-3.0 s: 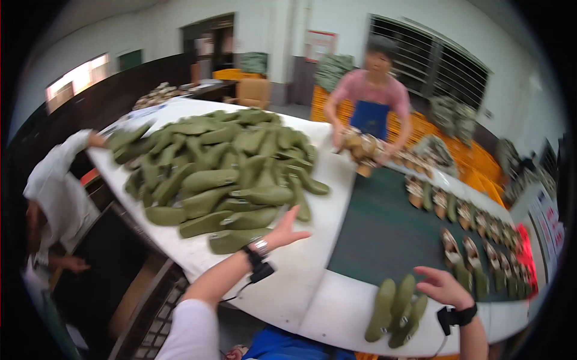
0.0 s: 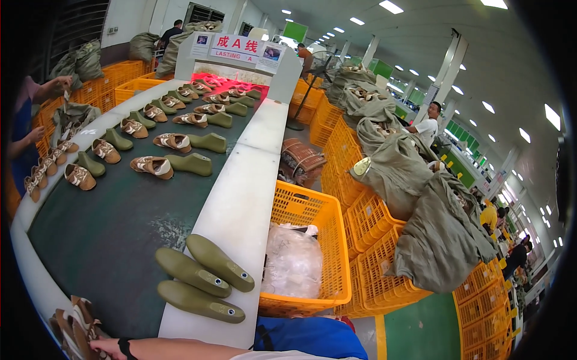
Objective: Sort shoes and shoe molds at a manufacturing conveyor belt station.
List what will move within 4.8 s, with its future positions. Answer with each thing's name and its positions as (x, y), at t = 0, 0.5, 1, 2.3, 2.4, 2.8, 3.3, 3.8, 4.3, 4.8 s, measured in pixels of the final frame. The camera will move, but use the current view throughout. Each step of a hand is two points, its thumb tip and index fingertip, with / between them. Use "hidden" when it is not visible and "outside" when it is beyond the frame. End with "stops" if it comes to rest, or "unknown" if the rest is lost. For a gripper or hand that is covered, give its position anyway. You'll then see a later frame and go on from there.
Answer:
bunch of brown and white shoes: (77, 331) (132, 349) (144, 358) outside outside outside outside outside outside outside
right hand: (89, 343)/(90, 338) outside outside (180, 341)/(139, 332) (173, 342)/(133, 347) (148, 352)/(141, 353) outside (118, 356)/(94, 338) (112, 357)/(107, 342) (129, 351)/(126, 341)

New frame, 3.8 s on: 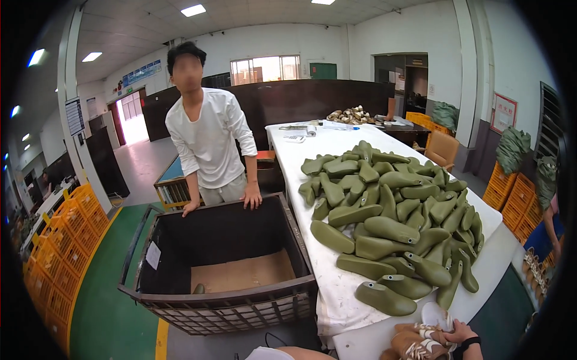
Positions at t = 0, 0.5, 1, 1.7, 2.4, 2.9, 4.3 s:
bunch of brown and white shoes: (419, 342) (425, 343) (424, 345) outside outside outside outside
left hand: outside (397, 342)/(391, 334) (407, 329)/(397, 311) (415, 359)/(423, 343) outside/(400, 339) outside/(396, 353) outside/(393, 353)
right hand: (441, 336)/(456, 322) (449, 335)/(451, 335) (442, 352)/(442, 351) unknown

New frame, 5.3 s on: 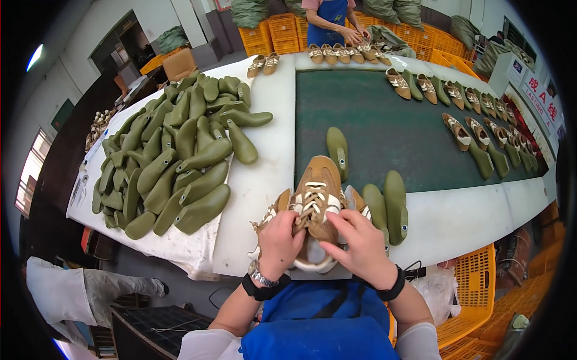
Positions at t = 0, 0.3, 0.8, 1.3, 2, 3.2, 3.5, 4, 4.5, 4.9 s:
brown and white shoe: (317, 209) (318, 207) (327, 211) (340, 196) (340, 139) (339, 124) stops
left hand: (300, 225)/(295, 216) (309, 229)/(305, 217) (325, 243)/(332, 243) (328, 240)/(312, 200) (316, 199)/(316, 185) unknown
right hand: (329, 243)/(333, 216) (337, 232)/(340, 216) (353, 233)/(355, 222) (361, 226)/(365, 209) (383, 220)/(393, 201) (397, 251)/(405, 231) (396, 253)/(402, 237) (385, 243)/(391, 227) (350, 245)/(355, 232) (338, 241)/(346, 223)

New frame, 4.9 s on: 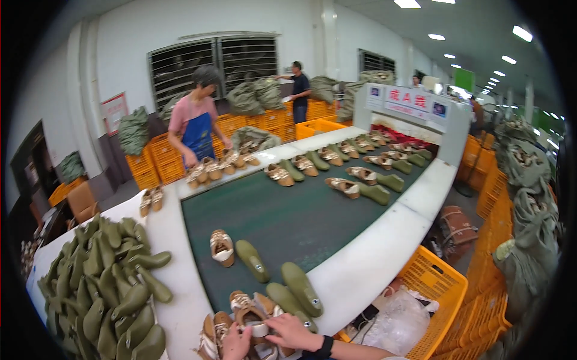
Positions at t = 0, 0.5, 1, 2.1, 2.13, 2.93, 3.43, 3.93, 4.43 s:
brown and white shoe: (250, 316) (260, 304) (262, 318) (248, 340) stops
brown and white shoe: (208, 337) (208, 337) (208, 337) (208, 337) (208, 337) (204, 350) (219, 324) (227, 333) (226, 335)
left hand: (249, 329)/(240, 324) (256, 335)/(237, 316) (256, 342)/(238, 325) outside/(143, 354) outside/(125, 356) outside outside/(248, 355) (233, 350)/(231, 339) (233, 350)/(232, 340)
right hand: (269, 338)/(266, 322) (276, 356)/(271, 346) (271, 339)/(269, 325) (283, 335)/(277, 329) (282, 336)/(277, 330) (281, 332)/(276, 327) (236, 345)/(227, 324) (242, 344)/(231, 332) (242, 345)/(233, 336)

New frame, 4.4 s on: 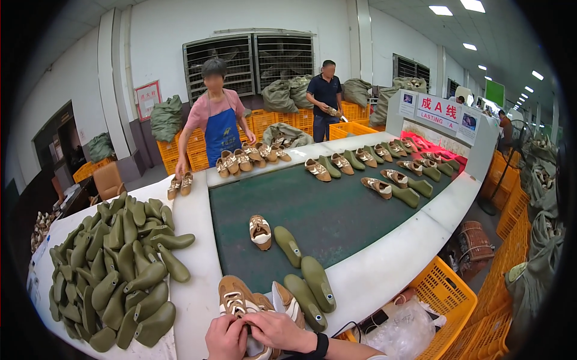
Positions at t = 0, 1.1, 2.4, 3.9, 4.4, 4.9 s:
left hand: (242, 329)/(243, 318) (241, 331)/(245, 330) (239, 338)/(245, 336) (238, 336)/(233, 325) stops
right hand: (252, 326)/(245, 315) (253, 327)/(244, 316) (249, 333)/(240, 322) (254, 329)/(244, 317) (246, 340)/(246, 331) (245, 335)/(246, 327)

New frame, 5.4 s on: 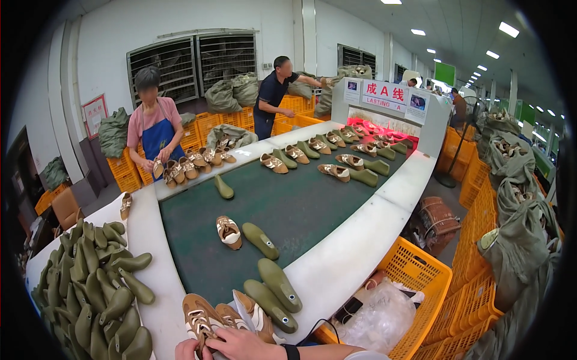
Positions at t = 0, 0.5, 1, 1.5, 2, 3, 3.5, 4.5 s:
green shoe mold: (279, 284) (279, 284) (279, 284) (279, 284) (279, 284) (278, 278) (225, 250) (212, 264)
brown and white shoe: (202, 326) (201, 323) (203, 325) (200, 321) (208, 318) (177, 345) (159, 343) (176, 254)
left hand: (203, 346)/(199, 342) (201, 344)/(196, 340) (203, 344)/(194, 339) (196, 345)/(190, 341) (195, 346)/(190, 336) (168, 349)/(164, 344) (151, 351)/(147, 345) (163, 255)/(162, 250)
right hand: (216, 350)/(212, 344) (213, 348)/(206, 340) (216, 342)/(208, 336) (214, 345)/(204, 339) (218, 352)/(213, 352) (292, 289)/(291, 268) (227, 243)/(228, 234) (262, 278)/(255, 266)

